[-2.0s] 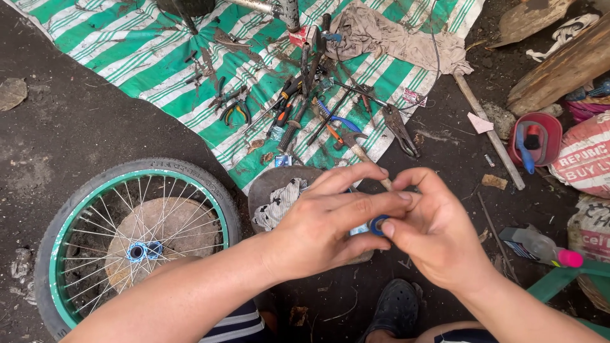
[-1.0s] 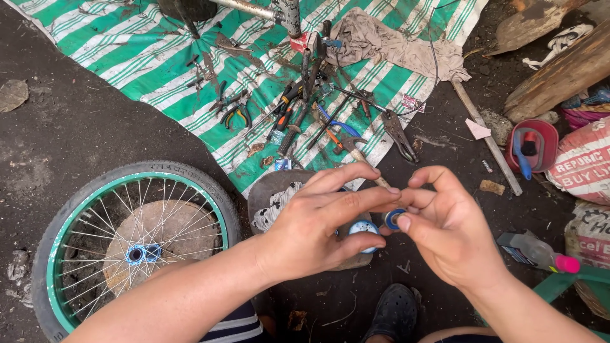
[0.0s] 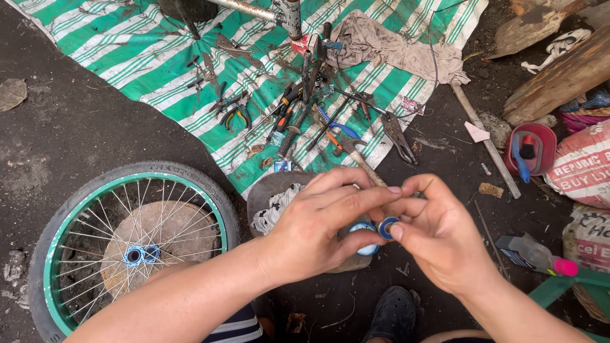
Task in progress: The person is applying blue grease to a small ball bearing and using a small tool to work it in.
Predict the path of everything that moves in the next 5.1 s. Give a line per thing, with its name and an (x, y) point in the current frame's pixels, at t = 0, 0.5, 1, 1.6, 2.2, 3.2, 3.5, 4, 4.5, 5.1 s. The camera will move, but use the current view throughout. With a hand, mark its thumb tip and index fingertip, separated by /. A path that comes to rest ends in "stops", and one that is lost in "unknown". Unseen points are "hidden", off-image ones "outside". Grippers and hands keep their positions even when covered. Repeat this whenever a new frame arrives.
small blue-sealed ball bearing: (390, 228) (394, 224) (372, 238) (372, 239) (391, 230) (375, 238) (391, 226) (364, 242) (398, 218) (379, 228)
left hand: (389, 239)/(397, 193) (386, 245)/(393, 198) (389, 250)/(401, 210) (390, 256)/(406, 211) (388, 240)/(397, 199) (392, 253)/(404, 205) (390, 250)/(398, 198) (376, 240)/(409, 209) (391, 231)/(392, 189) (387, 260)/(401, 202)
right hand: (391, 230)/(402, 194) (397, 225)/(409, 194) (377, 235)/(388, 207) (377, 236)/(389, 207) (394, 230)/(406, 198) (377, 239)/(389, 208) (393, 226)/(407, 195) (371, 238)/(383, 211) (402, 218)/(414, 187) (384, 225)/(396, 196)

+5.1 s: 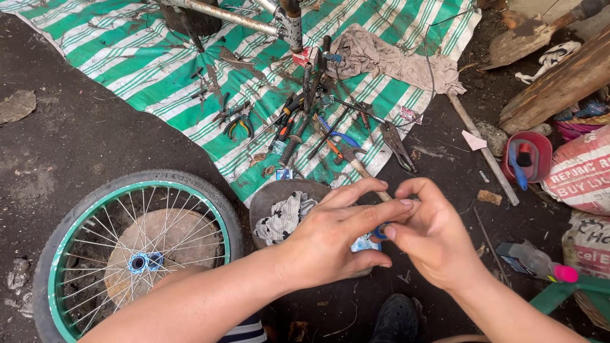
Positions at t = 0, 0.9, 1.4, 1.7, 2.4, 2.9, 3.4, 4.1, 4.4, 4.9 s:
small blue-sealed ball bearing: (382, 232) (366, 239) (402, 217) (377, 227) (396, 219) (382, 226) (398, 219) (374, 210) (318, 212) (285, 213)
left hand: (390, 263)/(403, 206) (385, 238)/(404, 198) (390, 238)/(392, 189) (395, 245)/(402, 199) (392, 233)/(392, 189) (394, 249)/(400, 203) (390, 232)/(390, 186) (380, 228)/(390, 194) (309, 177)/(312, 160) (287, 222)/(284, 202)
right hand: (387, 229)/(398, 201) (372, 238)/(380, 210) (403, 217)/(414, 188) (375, 229)/(386, 208) (390, 219)/(398, 196) (377, 228)/(388, 201) (388, 220)/(399, 196) (378, 215)/(387, 190) (434, 185)/(452, 152) (448, 187)/(466, 152)

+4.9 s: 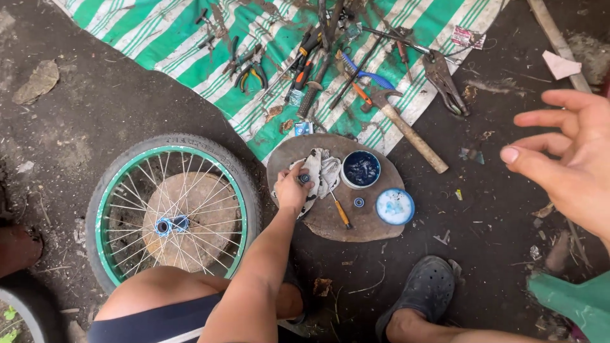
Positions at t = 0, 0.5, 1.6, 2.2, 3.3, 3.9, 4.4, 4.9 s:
small blue-sealed ball bearing: (358, 202) (358, 202) hidden (294, 138) (410, 123) (435, 154) (403, 154) (408, 146)
orange-handled hook pick: (340, 211) (340, 211) (340, 211) (336, 199) (515, 235) (513, 238) (518, 194) (530, 185)
left hand: (309, 184)/(305, 163) (355, 207)/(354, 202) (341, 174)/(347, 163) (277, 148)/(298, 117) (390, 151)/(423, 88) (411, 181)/(455, 119) (431, 194)/(437, 130) (411, 183)/(426, 110)
right hand: (510, 151)/(547, 96) (501, 157)/(531, 108) (416, 200)/(411, 188) (340, 213)/(346, 202) (508, 228)/(505, 195) (512, 231)/(507, 204) (510, 217)/(515, 176) (513, 204)/(505, 172)

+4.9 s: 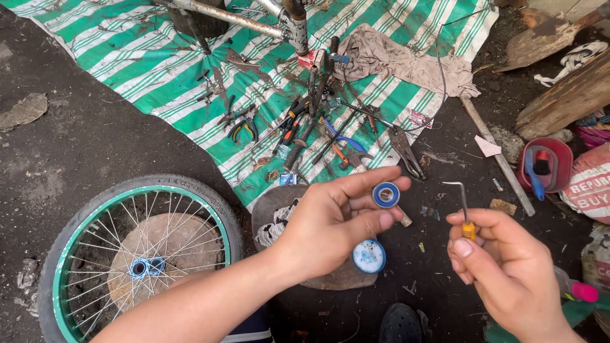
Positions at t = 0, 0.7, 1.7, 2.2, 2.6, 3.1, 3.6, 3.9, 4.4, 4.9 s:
small blue-sealed ball bearing: (386, 195) (393, 213) hidden hidden hidden (334, 313) (396, 221) (402, 219) (394, 219) (391, 219)
orange-handled hook pick: (467, 225) (440, 242) (466, 240) (476, 235) (485, 230) (498, 224) (442, 219) (442, 217) (438, 218) (428, 218)
left hand: (391, 221)/(399, 171) (403, 232)/(408, 197) (353, 217)/(350, 215) (300, 331)/(300, 332) outside/(298, 335) (334, 322)/(344, 313) (397, 235)/(406, 203) (403, 230)/(416, 199) (381, 209)/(388, 132) (398, 234)/(405, 206)
right hand: (459, 243)/(452, 220) (441, 261)/(438, 230) (474, 260)/(470, 236) unknown

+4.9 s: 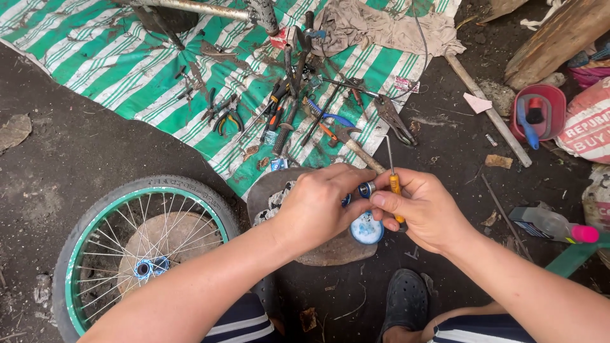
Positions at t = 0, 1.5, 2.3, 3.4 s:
small blue-sealed ball bearing: (366, 190) (439, 184) (391, 229) (350, 213)
orange-handled hook pick: (395, 183) (460, 170) (418, 202) (416, 237)
left hand: (371, 203)/(375, 175) outside (397, 240)/(409, 209) (369, 243)/(356, 201)
right hand: (374, 198)/(370, 194) (447, 187)/(437, 177) (393, 232)/(388, 196) (427, 252)/(409, 221)

